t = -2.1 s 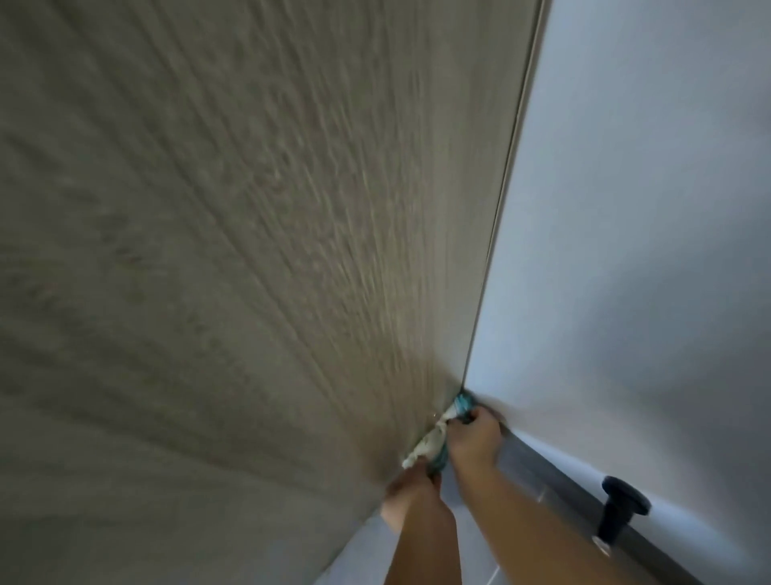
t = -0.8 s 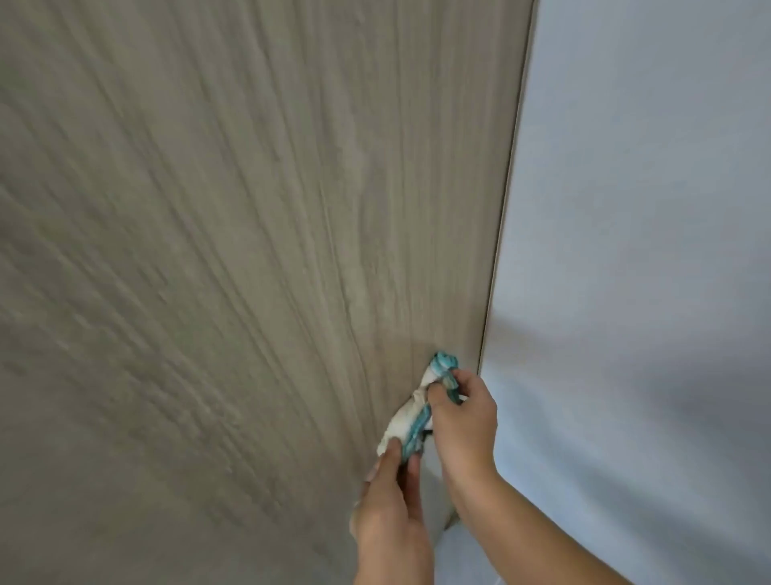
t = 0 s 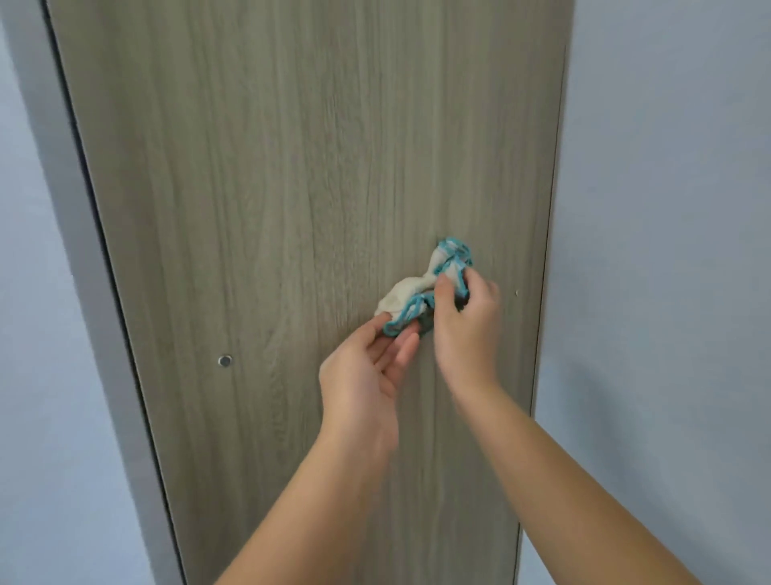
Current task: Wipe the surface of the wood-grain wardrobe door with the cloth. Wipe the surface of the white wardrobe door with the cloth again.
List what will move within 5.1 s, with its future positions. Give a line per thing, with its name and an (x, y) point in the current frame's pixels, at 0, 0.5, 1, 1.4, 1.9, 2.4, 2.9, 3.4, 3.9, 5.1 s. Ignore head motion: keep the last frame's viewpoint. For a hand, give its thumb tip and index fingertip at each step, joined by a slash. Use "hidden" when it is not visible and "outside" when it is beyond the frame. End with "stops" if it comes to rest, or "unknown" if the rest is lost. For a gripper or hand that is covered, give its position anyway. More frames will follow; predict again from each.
white cloth with teal trim: (425, 287) (448, 64) outside outside outside outside outside outside outside outside
left hand: (386, 328)/(396, 318) (367, 95)/(386, 75) outside outside outside outside outside outside outside outside
right hand: (443, 276)/(439, 280) (466, 35)/(470, 14) outside outside outside outside outside outside outside outside

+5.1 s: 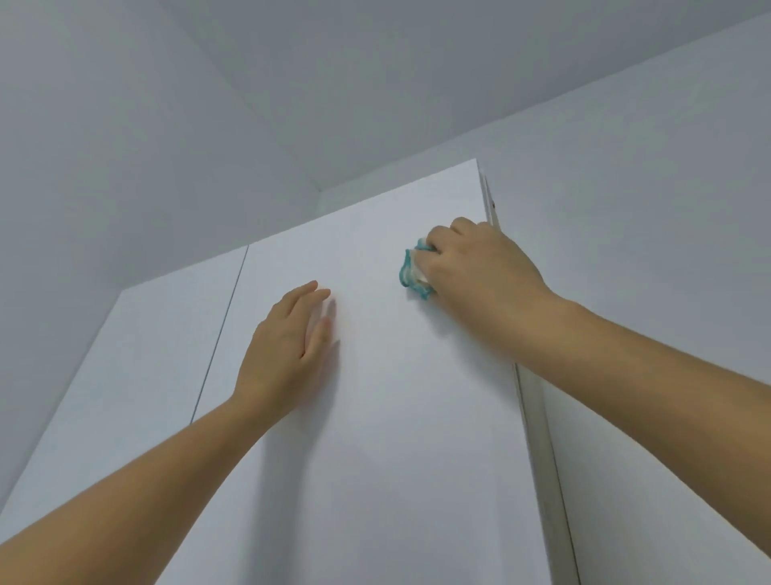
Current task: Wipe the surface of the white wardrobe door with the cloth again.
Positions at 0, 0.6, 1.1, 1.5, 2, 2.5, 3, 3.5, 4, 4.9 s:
white cloth with teal trim: (418, 269) (381, 350) (349, 307) (336, 348) (239, 468) (260, 289) (291, 257) (285, 246) (433, 203) (216, 499)
left hand: (323, 317)/(328, 290) (315, 372)/(325, 338) (295, 371)/(308, 339) (271, 372)/(291, 343) (224, 358)/(241, 333) (205, 358)/(225, 339) (204, 360)/(228, 335) (205, 362)/(230, 336) (203, 360)/(229, 335) (201, 374)/(223, 339)
right hand: (456, 283)/(440, 278) (389, 344)/(373, 336) (366, 314)/(353, 298) (359, 337)/(331, 335) (251, 448)/(238, 442) (265, 294)/(264, 286) (297, 273)/(301, 252) (288, 259)/(296, 240) (432, 226)/(452, 207) (236, 495)/(211, 473)

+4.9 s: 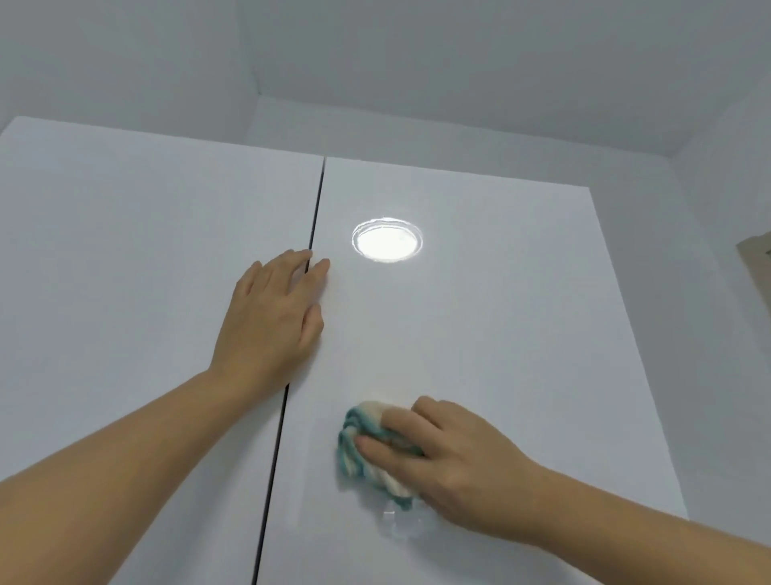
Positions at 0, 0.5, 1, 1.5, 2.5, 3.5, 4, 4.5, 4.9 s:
white cloth with teal trim: (376, 451) (364, 456) (306, 235) (226, 303) (2, 419) (52, 346) (194, 403) (350, 493) (383, 382)
left hand: (307, 305)/(316, 267) (286, 383)/(298, 338) (190, 314)/(201, 277) (128, 323)/(143, 285) outside outside (87, 348)/(111, 309) (243, 348)/(256, 319) (333, 284)/(352, 262)
right hand: (401, 446)/(362, 423) (391, 446)/(350, 432) (337, 245)/(306, 227) (240, 303)/(216, 290) (42, 404)/(31, 397) (58, 366)/(61, 346) (221, 388)/(188, 385) (372, 466)/(335, 466) (365, 376)/(365, 388)

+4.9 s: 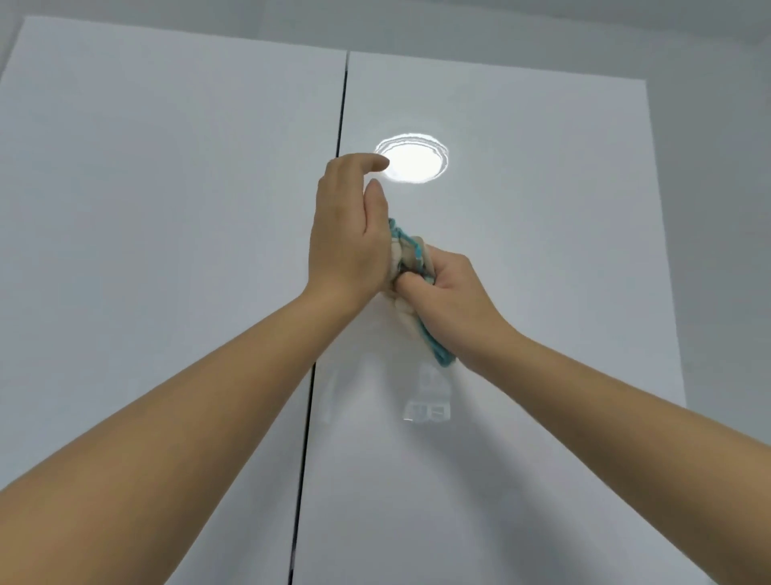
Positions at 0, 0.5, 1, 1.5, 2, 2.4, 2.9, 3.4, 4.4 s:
white cloth with teal trim: (413, 280) (428, 263) (574, 203) (539, 448) (485, 570) outside (472, 475) (598, 360) (501, 329)
left hand: (366, 186)/(383, 165) (342, 239)/(350, 215) (359, 273)/(362, 250) (393, 367)/(391, 335) (352, 428)/(331, 368) (310, 439)/(304, 367) (372, 459)/(373, 392) (448, 484)/(449, 419) (406, 467)/(391, 407)
right hand: (397, 275)/(397, 285) (454, 273)/(423, 256) (593, 222)/(563, 194) (554, 426)/(526, 434) (486, 536)/(479, 554) outside (492, 472)/(473, 465) (618, 373)/(605, 350) (537, 356)/(513, 326)

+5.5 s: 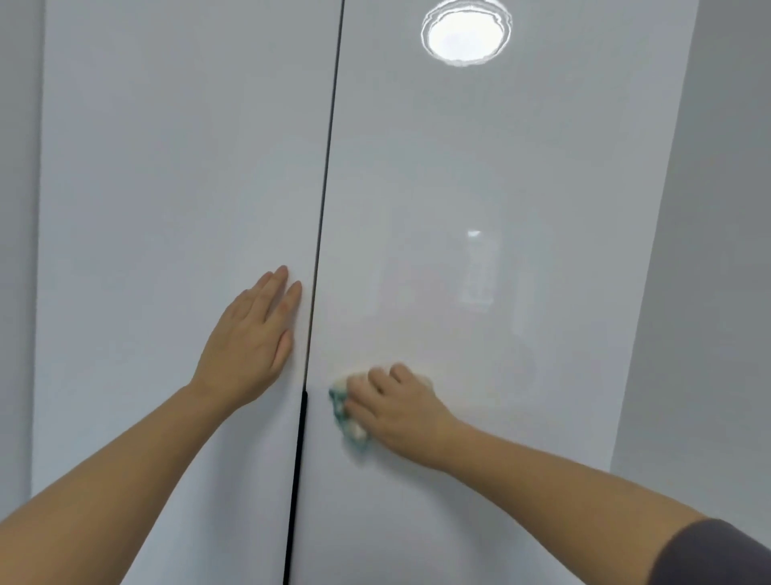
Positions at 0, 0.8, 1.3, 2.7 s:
white cloth with teal trim: (354, 410) (221, 296) (176, 504) hidden
left hand: (284, 325)/(289, 285) (145, 332)/(164, 282) (97, 428)/(124, 389) unknown
right hand: (368, 397)/(362, 400) (248, 299)/(232, 280) (202, 522)/(179, 490) unknown

